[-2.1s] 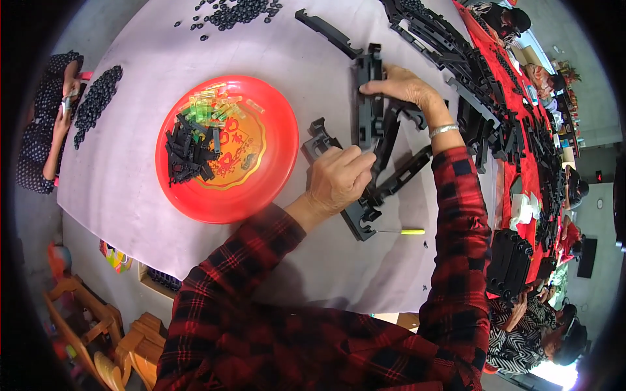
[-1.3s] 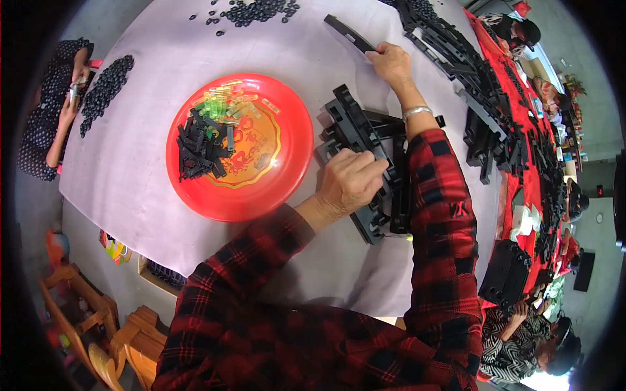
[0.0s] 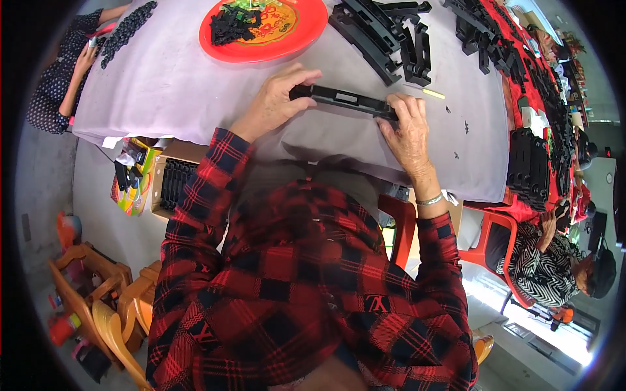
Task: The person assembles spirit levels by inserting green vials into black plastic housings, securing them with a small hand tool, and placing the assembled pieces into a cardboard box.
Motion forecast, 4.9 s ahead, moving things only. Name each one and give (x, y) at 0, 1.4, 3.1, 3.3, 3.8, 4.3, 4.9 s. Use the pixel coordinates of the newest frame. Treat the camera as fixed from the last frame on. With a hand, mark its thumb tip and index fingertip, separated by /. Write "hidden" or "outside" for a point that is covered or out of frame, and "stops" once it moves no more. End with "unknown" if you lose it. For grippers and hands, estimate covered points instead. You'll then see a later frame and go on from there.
green spirit level vial: hidden hidden (360, 103) (355, 102) (348, 101) (345, 101) (343, 98)
right hand: (382, 119)/(389, 99) (374, 43)/(373, 36) (378, 109)/(372, 102) (371, 107)/(366, 100) (366, 103)/(360, 94) (359, 105)/(363, 96) (337, 121)/(350, 98)

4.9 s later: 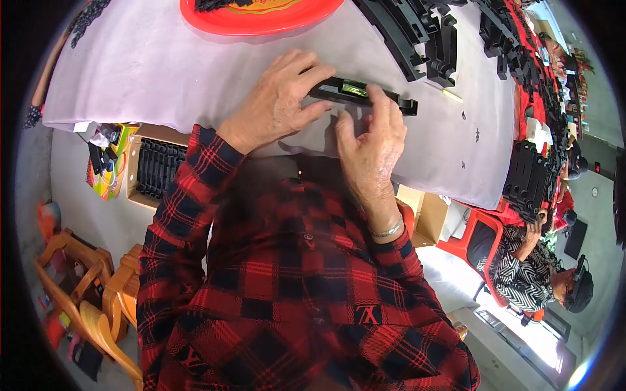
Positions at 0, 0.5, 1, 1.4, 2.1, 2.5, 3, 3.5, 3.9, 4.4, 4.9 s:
small yellow-green handled pick tool: (449, 94) (449, 94) (449, 94) (449, 94) (449, 94) (449, 94) (449, 94) (449, 94) (450, 96) (446, 99) (447, 110)
left hand: (324, 105)/(330, 73) (335, 108)/(350, 88) (333, 108)/(356, 92) (338, 104)/(355, 93) (336, 103)/(346, 90) (336, 102)/(347, 89) (336, 103)/(352, 92) (334, 101)/(347, 91) (325, 97)/(333, 67) (315, 105)/(325, 80) (317, 104)/(328, 81)
right hand: (344, 116)/(363, 91) (339, 123)/(360, 104) (353, 129)/(374, 114) (358, 129)/(379, 120) (343, 124)/(355, 115) (350, 123)/(361, 119) (360, 124)/(367, 115) (361, 123)/(370, 117) (459, 101)/(459, 91) (453, 108)/(449, 97) (444, 117)/(446, 110)

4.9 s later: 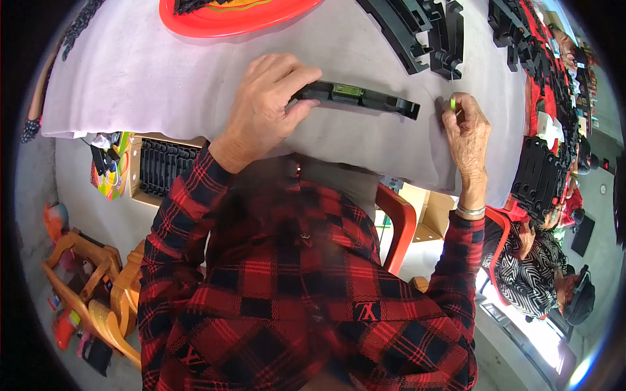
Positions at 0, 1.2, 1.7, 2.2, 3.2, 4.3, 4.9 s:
small yellow-green handled pick tool: (453, 104) (451, 114) (381, 91) (375, 91) (369, 88) (379, 84) (357, 92)
left hand: (307, 103)/(316, 77) (316, 108)/(318, 83) (319, 110)/(321, 82) stops
right hand: (450, 111)/(452, 104) (489, 87)/(471, 101) (424, 33)/(415, 80) (457, 39)/(427, 76) (453, 36)/(419, 76) (471, 35)/(430, 77) (441, 30)/(409, 72)

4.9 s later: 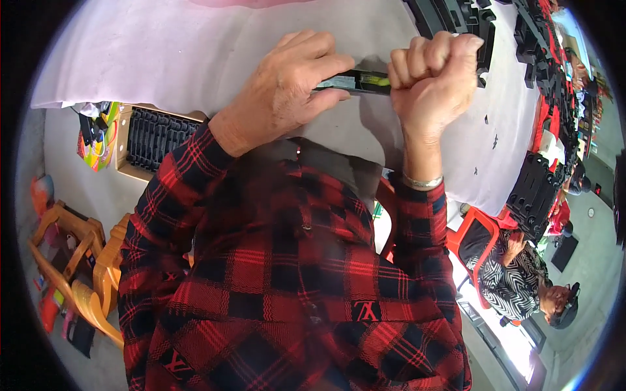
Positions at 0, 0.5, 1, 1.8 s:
right hand: (487, 40)/(445, 72) (488, 41)/(449, 75) (496, 41)/(463, 80) (487, 28)/(456, 65)

